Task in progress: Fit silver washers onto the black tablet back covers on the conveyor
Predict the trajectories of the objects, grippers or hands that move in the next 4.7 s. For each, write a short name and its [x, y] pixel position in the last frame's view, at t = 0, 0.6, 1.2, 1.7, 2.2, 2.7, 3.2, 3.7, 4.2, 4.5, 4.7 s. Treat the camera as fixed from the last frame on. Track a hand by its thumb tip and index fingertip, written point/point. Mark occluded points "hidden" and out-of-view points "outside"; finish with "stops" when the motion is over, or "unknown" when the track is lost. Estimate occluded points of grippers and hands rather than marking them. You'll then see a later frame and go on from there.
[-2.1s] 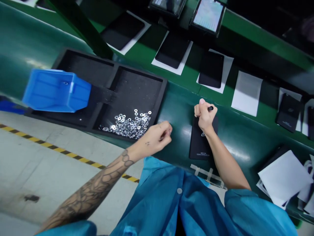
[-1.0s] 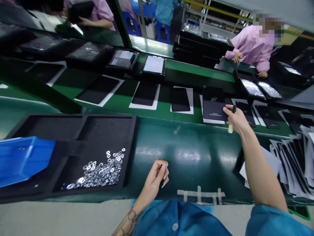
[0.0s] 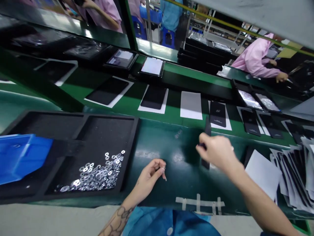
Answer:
black pressing tool with cream tip: [202, 146] [220, 169] [221, 175] [235, 171] [205, 159] [203, 158] [205, 158] [202, 154] [234, 227] [226, 226] [227, 186]
black tablet back cover: [207, 141] [200, 185] [199, 185] [196, 184] [196, 184] [196, 184] [196, 184] [196, 184] [199, 186] [207, 188] [212, 152]
silver washer: [163, 168] [192, 157] [191, 155] hidden hidden hidden hidden hidden hidden hidden hidden
silver washer: hidden hidden hidden hidden hidden hidden [107, 161] [133, 167] [158, 172] [172, 175] [180, 177]
left hand: [165, 167]/[164, 168] [191, 159]/[191, 160] [192, 156]/[190, 154] [194, 156]/[196, 147] [174, 153]/[172, 146] [114, 166]/[106, 158] [111, 163]/[104, 163] [185, 192]/[185, 197] [192, 211]/[194, 215] [196, 201]/[195, 205] [178, 180]/[175, 183]
right hand: [197, 144]/[200, 144] [219, 168]/[217, 165] [216, 169]/[214, 166] [225, 161]/[221, 170] [208, 149]/[210, 161] [196, 149]/[202, 162] [197, 149]/[201, 163] [195, 149]/[200, 162] [222, 211]/[219, 202] [213, 212]/[212, 196] [220, 170]/[219, 160]

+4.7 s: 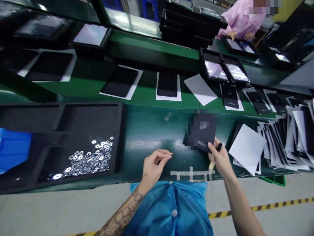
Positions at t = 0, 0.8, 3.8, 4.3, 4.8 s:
black pressing tool with cream tip: [215, 157] [185, 87] hidden hidden [221, 147]
black tablet back cover: [203, 131] [222, 97] stops
black tablet back cover: [167, 85] [170, 84] [178, 142] stops
silver washer: [172, 154] [156, 155] hidden hidden hidden
left hand: [170, 157]/[167, 160] [155, 159]/[159, 160] [168, 123]/[169, 117] [174, 121]/[171, 117] [176, 118]/[175, 114]
right hand: [209, 144]/[209, 137] [179, 90]/[183, 90] unknown

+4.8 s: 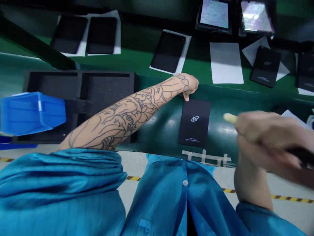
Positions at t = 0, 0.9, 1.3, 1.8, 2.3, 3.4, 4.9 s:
black pressing tool with cream tip: [267, 138] [181, 89] [182, 90] [183, 90] [219, 107] [242, 70] [226, 105]
silver washer: hidden hidden hidden [108, 107] hidden [163, 129] [174, 107]
left hand: [192, 96]/[192, 90] [105, 115]/[106, 114] [110, 111]/[112, 111] [107, 106]/[109, 109] [185, 142]/[188, 143] [161, 133]/[164, 132] [176, 107]/[173, 107]
right hand: [313, 142]/[248, 138] [181, 71]/[189, 95] [180, 78]/[191, 96] [181, 80]/[191, 98] [223, 98]/[210, 111] [233, 70]/[235, 73] [237, 85]/[235, 85]

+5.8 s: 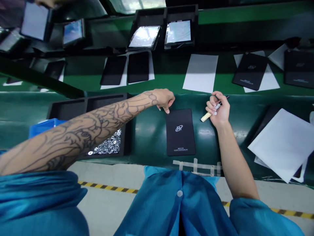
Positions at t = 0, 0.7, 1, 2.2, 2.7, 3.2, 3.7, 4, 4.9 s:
black pressing tool with cream tip: [214, 109] [177, 105] [160, 104] [155, 105] [159, 106] [161, 107] [175, 104] [206, 142] [268, 75]
black tablet back cover: [180, 132] [180, 132] [180, 132] [180, 132] [180, 132] [180, 132] [180, 132] [180, 133] [246, 68]
silver washer: hidden hidden hidden [120, 126] [114, 122] [141, 126] hidden hidden [152, 145]
left hand: [167, 115]/[167, 108] [169, 112]/[165, 110] [126, 115]/[131, 114] [119, 127]/[121, 127] [111, 122]/[113, 124] [138, 128]/[144, 125] [163, 146]/[169, 146] [179, 151]/[184, 153] [149, 147]/[153, 145]
right hand: [216, 93]/[216, 96] [178, 83]/[187, 102] [149, 89]/[168, 105] [143, 96]/[161, 111] [147, 99]/[162, 114] [149, 100]/[161, 114] [178, 82]/[186, 102] [201, 138]/[202, 134] [251, 58]/[257, 51]

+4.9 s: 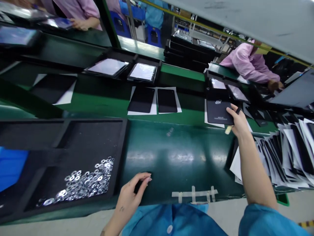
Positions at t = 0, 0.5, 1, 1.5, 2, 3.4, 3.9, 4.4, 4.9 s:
black pressing tool with cream tip: [233, 121] [195, 115] [206, 135] [222, 163] [224, 168] [210, 148] [213, 153] [185, 132] [181, 132]
black tablet back cover: [219, 112] [233, 117] stops
black tablet back cover: [167, 100] [167, 100] [184, 119] [206, 144] [209, 153] [185, 159] stops
silver washer: [150, 176] [144, 174] [147, 174] [151, 172] [154, 166] [177, 139] hidden hidden hidden
left hand: [149, 178]/[150, 175] [142, 178]/[146, 175] [145, 177]/[147, 174] [147, 176]/[148, 173] [149, 169]/[148, 165] [174, 139]/[170, 135] [175, 140]/[174, 130] [118, 153]/[115, 151] [102, 166]/[99, 167]
right hand: [225, 111]/[226, 106] [194, 115]/[193, 114] unknown

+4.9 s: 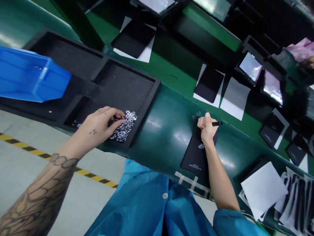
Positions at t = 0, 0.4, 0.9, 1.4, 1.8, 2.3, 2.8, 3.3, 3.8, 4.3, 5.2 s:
black pressing tool with cream tip: [213, 124] [213, 125] [211, 125] [225, 175] [260, 146] [239, 103] [233, 94] [175, 158] [232, 145] [234, 145] [236, 148]
black tablet back cover: [198, 151] [198, 151] [198, 151] [200, 150] [247, 125] [256, 114] stops
black tablet back cover: [209, 83] [209, 83] [209, 83] [209, 83] [209, 83] [209, 83] [220, 90] [197, 156] [188, 156] stops
silver washer: hidden [126, 116] [179, 140] [177, 148] [175, 153] [174, 148] [173, 144] [172, 140] [190, 132] [190, 131] hidden
left hand: [127, 119]/[124, 118] [125, 118]/[125, 119] [173, 143]/[176, 144] [197, 167]/[196, 168] [173, 153]/[175, 155] [167, 159]/[172, 160] [167, 159]/[171, 159] [171, 140]/[171, 141] [191, 131]/[189, 131] [190, 131]/[188, 130] unknown
right hand: [208, 113]/[206, 130] [206, 115]/[205, 131] [207, 115]/[204, 131] [220, 166]/[210, 161] [258, 132]/[254, 128] [233, 107]/[235, 107] [229, 95]/[230, 92] [175, 157]/[181, 159] [242, 135]/[234, 134] [240, 135]/[231, 137] [241, 137]/[230, 150]

